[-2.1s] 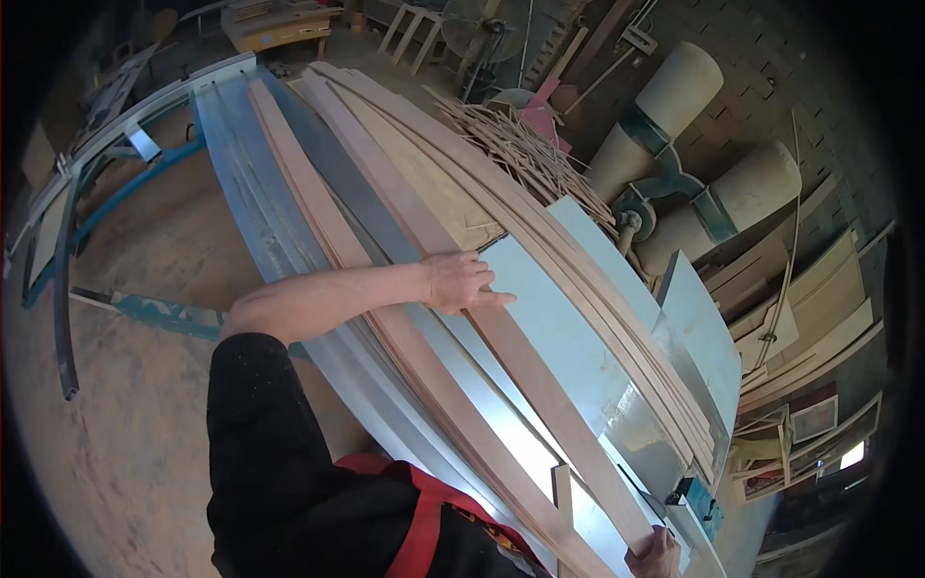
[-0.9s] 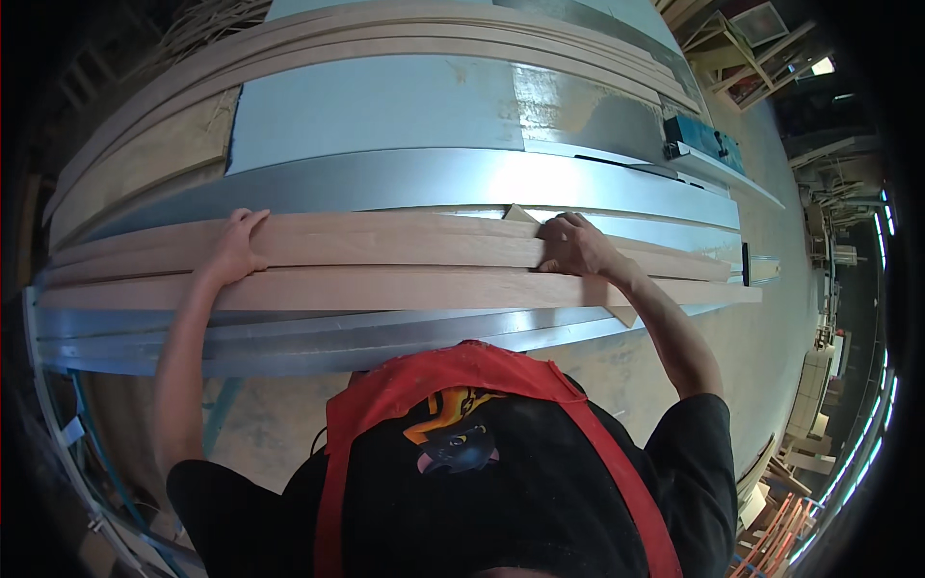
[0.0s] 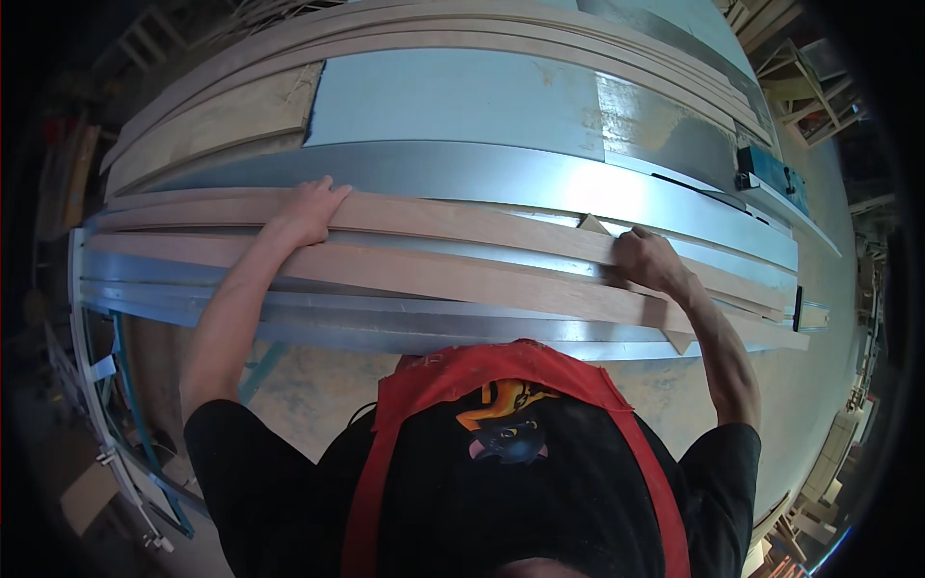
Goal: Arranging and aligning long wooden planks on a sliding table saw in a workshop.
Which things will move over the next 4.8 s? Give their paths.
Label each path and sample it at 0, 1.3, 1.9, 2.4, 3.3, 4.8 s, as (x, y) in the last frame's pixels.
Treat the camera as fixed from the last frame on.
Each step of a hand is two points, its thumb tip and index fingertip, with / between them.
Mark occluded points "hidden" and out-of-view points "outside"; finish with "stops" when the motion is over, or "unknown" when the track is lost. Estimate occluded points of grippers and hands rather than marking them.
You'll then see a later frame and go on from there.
long pinkish wooden plank: (434, 223) (397, 244) (397, 244) (397, 244) hidden hidden
long pinkish wooden plank: (441, 12) (368, 2) (293, 2) (200, 331) (247, 407) (258, 273)
left hand: (317, 225)/(347, 189) (321, 217)/(327, 206) (313, 227)/(314, 203) (289, 225)/(301, 203) (321, 281)/(338, 257) (346, 213)/(351, 204)
right hand: (615, 273)/(618, 249) (488, 15)/(488, 6) (537, 62)/(538, 28) (627, 328)/(643, 308) (663, 339)/(670, 306) (540, 116)/(547, 99)

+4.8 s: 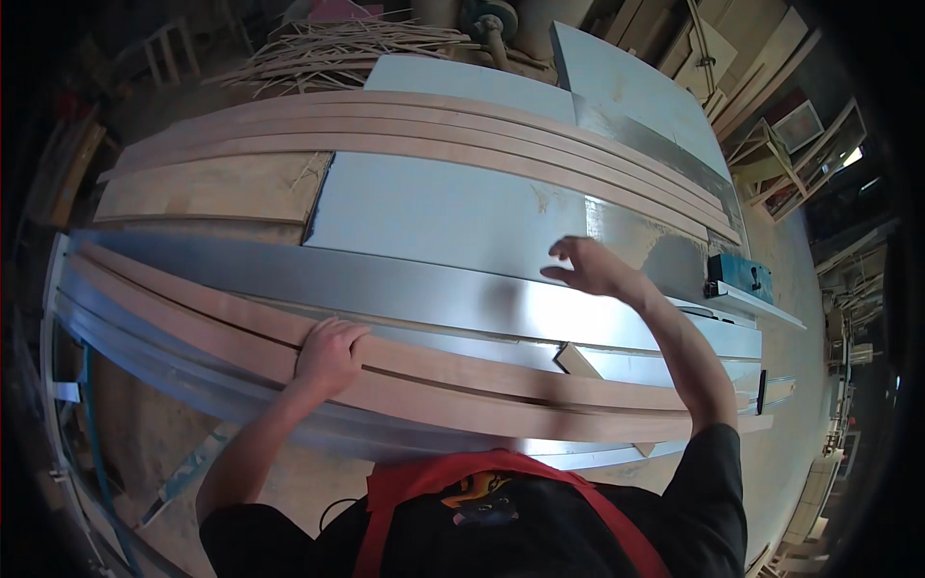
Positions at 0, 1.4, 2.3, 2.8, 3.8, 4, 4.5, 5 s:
long pinkish wooden plank: (448, 150) (380, 141) (306, 286) (339, 333) (282, 360) (298, 352) (401, 342) (524, 381)
left hand: (361, 342)/(366, 333) (349, 344)/(353, 335) (289, 260)/(303, 207) (308, 338)/(336, 317) (242, 357)/(262, 332) (253, 344)/(268, 326) (290, 297)/(297, 290) (284, 315)/(289, 309)
right hand: (546, 274)/(554, 255) (515, 170)/(521, 166) (644, 423)/(653, 383) (672, 464)/(676, 436) (598, 452)/(606, 441) (593, 443)/(602, 433) (586, 424)/(600, 409) (579, 404)/(584, 388)

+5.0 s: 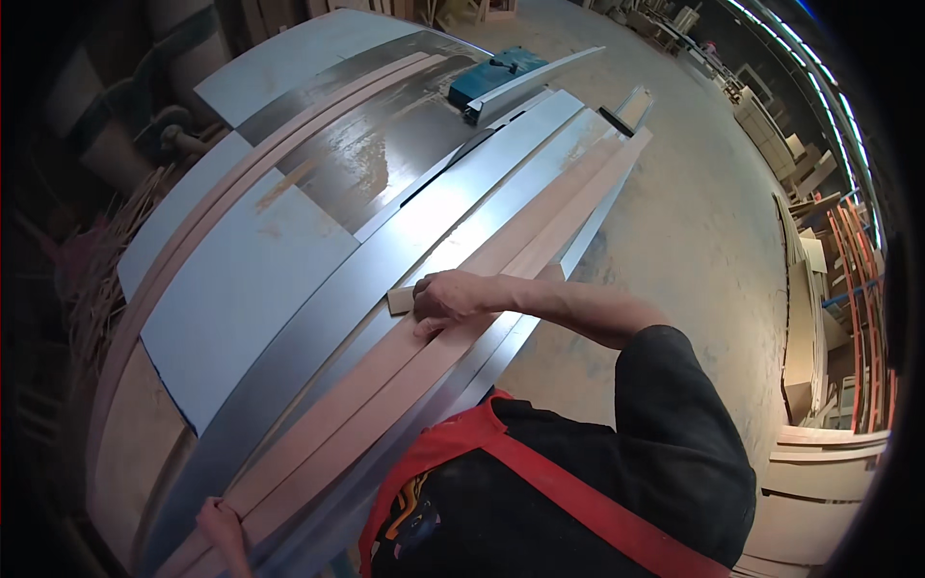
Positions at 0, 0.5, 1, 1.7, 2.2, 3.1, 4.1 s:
long pinkish wooden plank: (393, 355) (301, 467) (301, 467) (301, 467) (301, 467) (301, 467) hidden
pair of narrow wooden strips: (231, 185) (231, 185) (154, 256) (145, 274) (127, 325) (229, 444) (263, 520)
left hand: (217, 507)/(215, 499) (240, 498)/(236, 486) (224, 490)/(222, 478) (229, 500)/(224, 488) (238, 522)/(233, 510) (223, 471)/(192, 436) (270, 568)/(257, 544)
right hand: (429, 336)/(423, 317) (287, 297)/(290, 279) (192, 204)/(194, 181) (206, 221)/(197, 213) (202, 233)/(197, 214) (515, 413)/(504, 380) (505, 412)/(476, 376)

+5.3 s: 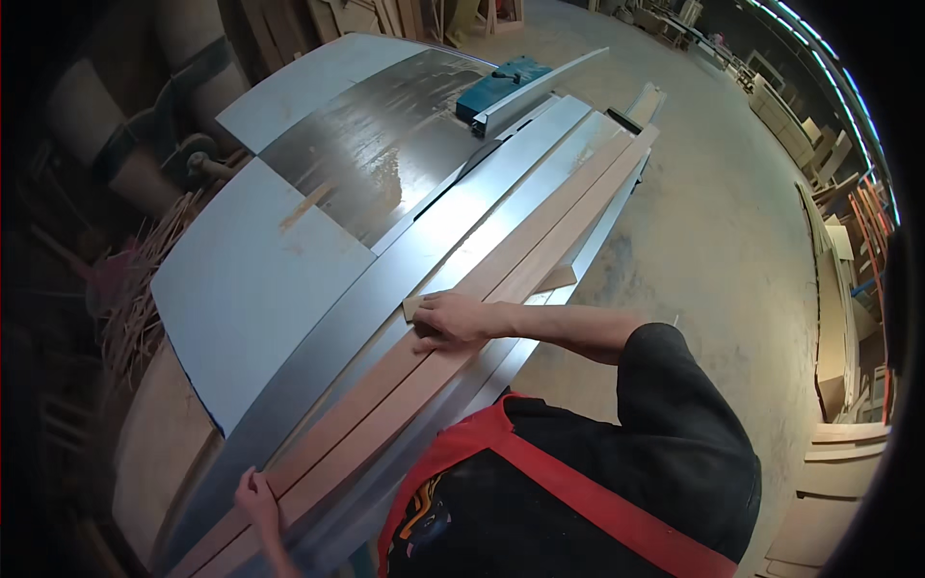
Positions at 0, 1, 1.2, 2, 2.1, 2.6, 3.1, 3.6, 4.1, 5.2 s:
pair of narrow wooden strips: (405, 354) (443, 315) (442, 320) (607, 213) (607, 213) (607, 213) hidden hidden hidden hidden
left hand: (259, 474)/(254, 466) (278, 444)/(278, 450) (270, 446)/(273, 454) (670, 373)/(668, 373) (659, 405)/(660, 401) (621, 367)/(613, 365) (713, 323)/(708, 325) (752, 346)/(748, 348) (780, 361)/(778, 359) (815, 379)/(813, 380)
right hand: (421, 349)/(421, 323) (497, 342)/(468, 287) (489, 349)/(462, 298) (616, 429)/(618, 424) (649, 434)/(649, 431) (712, 414)/(708, 416) (721, 441)/(715, 445) (779, 429)/(775, 430) (776, 438)/(773, 440) (811, 433)/(809, 435)

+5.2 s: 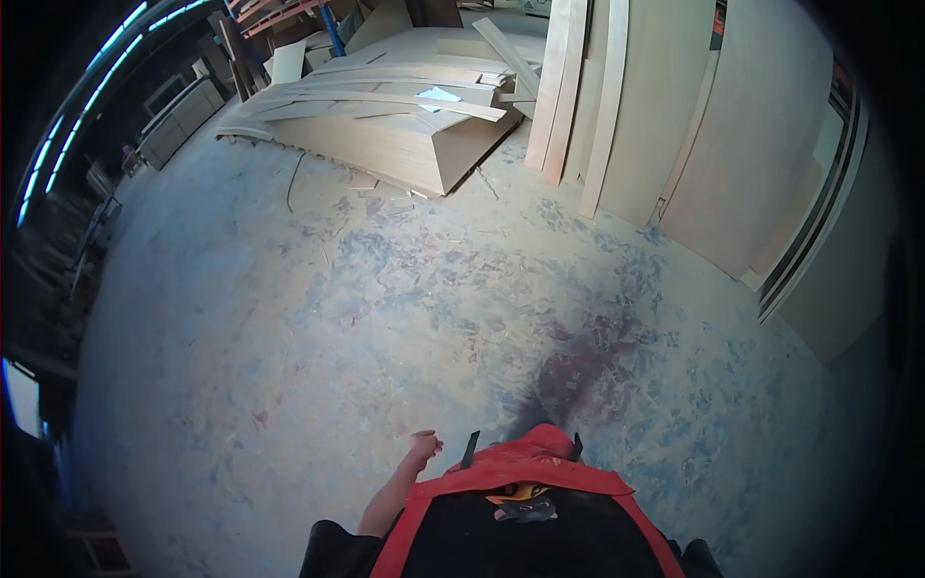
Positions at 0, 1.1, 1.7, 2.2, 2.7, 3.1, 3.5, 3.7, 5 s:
bundle of pale wooden strips: (369, 98) (369, 98) (369, 98) (369, 98) (369, 98) (369, 98) (415, 83) (421, 82) (394, 96)
left hand: (434, 446)/(437, 442) (444, 220)/(445, 222) (467, 179)/(464, 184) (454, 151)/(452, 156) (479, 141)/(475, 150) (506, 129)/(504, 136) (477, 128)/(476, 133) (475, 123)/(476, 127) (511, 126)/(517, 133)
right hand: (592, 484)/(592, 484) (572, 211)/(573, 218) (547, 123)/(548, 129) (529, 115)/(532, 120) (493, 92)/(498, 94) (481, 88)/(489, 92) (478, 86)/(483, 92) (480, 99)/(487, 104) (397, 93)/(392, 106)

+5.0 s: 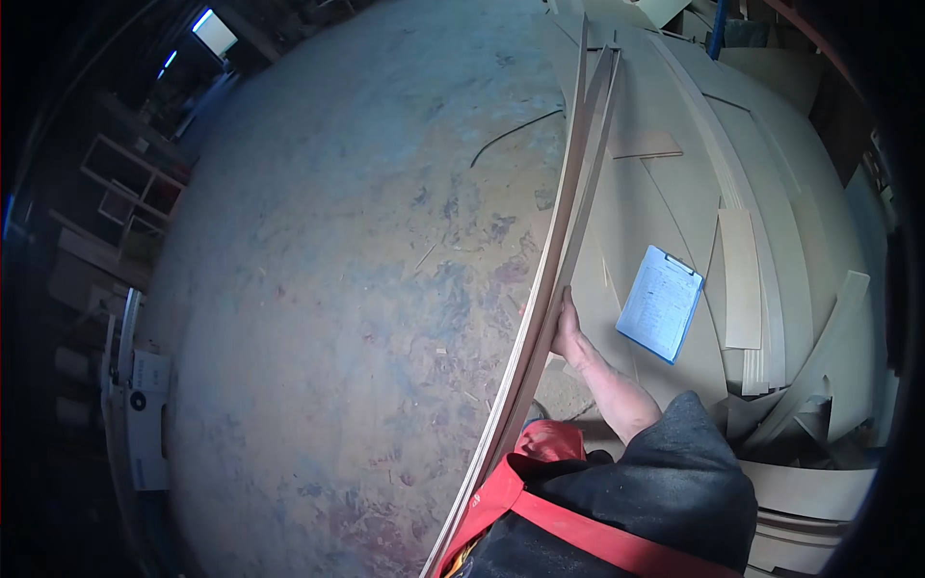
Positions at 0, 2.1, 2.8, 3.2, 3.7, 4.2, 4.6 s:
bundle of pale wooden strips: (546, 296) (261, 342) (180, 364) (158, 394) (140, 414) (123, 421) (118, 434)
left hand: outside (166, 404)/(164, 399) (130, 418)/(127, 414) (118, 446)/(115, 442) (118, 469)/(116, 466) (112, 480)/(110, 477) (115, 493)/(113, 491)
right hand: (568, 286)/(531, 301) (294, 253)/(284, 255) (177, 303)/(173, 306) (153, 330)/(150, 334) (134, 360)/(133, 366) (116, 380)/(116, 386) (107, 401)/(108, 405)

